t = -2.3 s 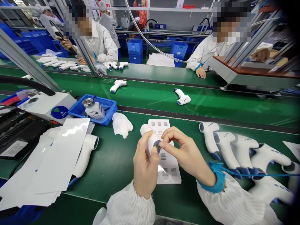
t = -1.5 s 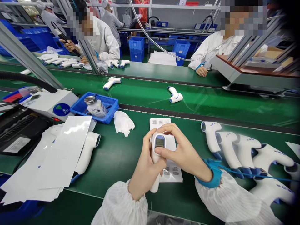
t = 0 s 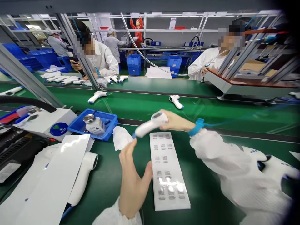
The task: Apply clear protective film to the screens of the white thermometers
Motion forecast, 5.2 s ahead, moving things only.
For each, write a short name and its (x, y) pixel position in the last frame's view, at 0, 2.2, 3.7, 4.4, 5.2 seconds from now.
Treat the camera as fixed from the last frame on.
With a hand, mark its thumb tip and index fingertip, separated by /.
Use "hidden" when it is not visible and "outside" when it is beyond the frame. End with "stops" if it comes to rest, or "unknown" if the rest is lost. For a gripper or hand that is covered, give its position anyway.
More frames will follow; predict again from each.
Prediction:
white and blue thermometer: (151, 124) (109, 102) stops
white and blue thermometer: (176, 101) (140, 172) (89, 173) (102, 172) hidden
white wiping cloth: (121, 137) (121, 137) (97, 132) (110, 159) (126, 150)
left hand: (151, 160)/(138, 140) (146, 168)/(130, 153) (79, 169)/(68, 158) (96, 177)/(81, 153) outside
right hand: (161, 127)/(156, 118) (147, 144)/(149, 146) (81, 125)/(71, 128) (92, 168)/(77, 175) (143, 149)/(141, 146)

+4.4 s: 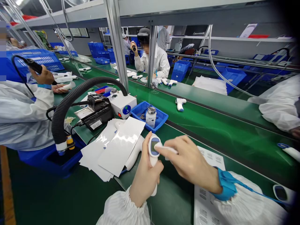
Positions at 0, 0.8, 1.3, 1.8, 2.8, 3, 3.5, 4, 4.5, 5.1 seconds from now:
white and blue thermometer: (154, 156) (48, 183) (104, 182) (155, 181) (209, 191) (208, 191) (224, 206) (224, 211) (220, 204) (223, 210)
clear protective screen film: hidden hidden hidden hidden hidden hidden outside (244, 215) (240, 218) (232, 201)
left hand: (163, 159)/(148, 134) (72, 168)/(39, 160) unknown
right hand: (170, 152)/(157, 150) (204, 158)/(199, 153) (239, 187)/(230, 183) (222, 198)/(218, 195) (223, 201)/(219, 192) (219, 198)/(220, 201) outside (244, 215)/(247, 220) (244, 217)/(241, 218) (236, 200)/(234, 201)

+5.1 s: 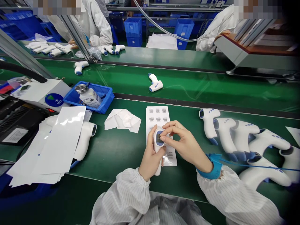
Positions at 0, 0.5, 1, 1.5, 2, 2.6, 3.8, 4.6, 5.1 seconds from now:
white and blue thermometer: (159, 147) (158, 146) (158, 146) (158, 146) (156, 147) (157, 144) (159, 72) (150, 71) (150, 71)
white and blue thermometer: (155, 83) (155, 83) (155, 83) (155, 83) (155, 83) (155, 83) (155, 83) (127, 71) (132, 19)
white and blue thermometer: hidden hidden hidden hidden hidden hidden (216, 80) (190, 122) (196, 129)
left hand: (167, 144)/(156, 125) (166, 144)/(156, 125) (162, 140)/(154, 126) (162, 141)/(154, 127) (159, 137)/(156, 128) (153, 134)/(156, 124) (127, 72)/(124, 69) (128, 72)/(127, 70) (141, 61)/(140, 58)
right hand: (162, 136)/(161, 138) (161, 136)/(161, 138) (161, 136)/(160, 138) (160, 133)/(162, 136) (159, 129)/(161, 131) (157, 136)/(158, 124) (164, 82)/(169, 77) (202, 113)/(188, 108) (164, 143)/(162, 126)

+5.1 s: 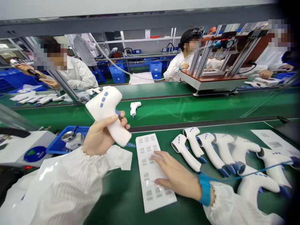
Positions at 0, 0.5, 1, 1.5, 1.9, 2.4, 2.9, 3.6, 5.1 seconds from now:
white and blue thermometer: (109, 114) (146, 194) (151, 190) (152, 189) (152, 189) (152, 189) (152, 190) (151, 191) (150, 195)
white sheet of screen films: (153, 170) (153, 170) (153, 170) (159, 166) (158, 171) stops
clear protective screen film: hidden hidden (166, 192) (165, 217) (151, 179) (151, 179) (151, 179) (151, 178) (151, 183)
left hand: (122, 116)/(121, 112) (154, 183)/(140, 164) (156, 181)/(143, 163) (157, 183)/(145, 162) (157, 183)/(147, 163) (157, 182)/(147, 162) (157, 186)/(147, 163) (152, 179)/(148, 164) (157, 195)/(146, 167)
right hand: (158, 176)/(153, 157) (168, 183)/(167, 185) (166, 185)/(165, 189) (167, 214)/(168, 221) (152, 172)/(154, 175) (151, 172)/(153, 174) (151, 172)/(152, 174) (151, 172)/(152, 174) (144, 185)/(145, 172)

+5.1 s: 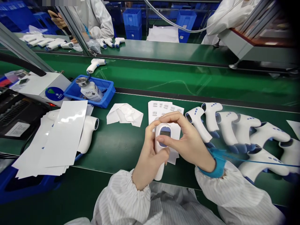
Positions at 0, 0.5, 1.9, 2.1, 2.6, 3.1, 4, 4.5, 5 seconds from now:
white and blue thermometer: (162, 144) (162, 145) (157, 141) (158, 142) (159, 142) (160, 142) (161, 144) (158, 139) (154, 127)
clear protective screen film: (165, 136) (163, 136) (161, 145) (160, 132) (160, 131) (161, 131) (163, 133) (160, 132) (154, 127)
left hand: (169, 146)/(160, 123) (169, 150)/(158, 124) (161, 149)/(154, 119) (162, 152)/(155, 120) (162, 150)/(155, 120) (162, 139)/(155, 120) (164, 137)/(157, 122) (160, 130)/(153, 115) (160, 140)/(141, 108)
right hand: (159, 135)/(162, 124) (169, 130)/(161, 122) (161, 141)/(167, 137) (162, 134)/(167, 131) (162, 131)/(167, 128) (162, 132)/(167, 129) (164, 125)/(168, 121) (162, 128)/(159, 125) (151, 147)/(149, 126)

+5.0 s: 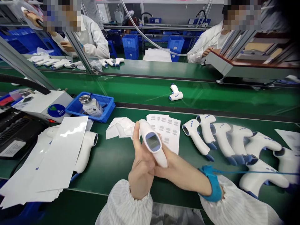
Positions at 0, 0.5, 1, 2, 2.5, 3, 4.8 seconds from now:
white and blue thermometer: (153, 143) (200, 77) (179, 86) stops
white and blue thermometer: (175, 93) (175, 93) (167, 88) (148, 155) (153, 156) hidden (155, 160)
white sheet of screen films: (169, 135) (160, 139) (159, 136) (160, 142) stops
left hand: (159, 156)/(141, 124) (165, 155)/(167, 140) (163, 147)/(156, 134) (158, 146)/(145, 125) (160, 146)/(146, 131) unknown
right hand: (151, 163)/(148, 141) (184, 94)/(187, 90) (167, 94)/(168, 91) (163, 157)/(160, 140) (165, 153)/(162, 157) (164, 156)/(165, 160) (166, 155)/(163, 156)

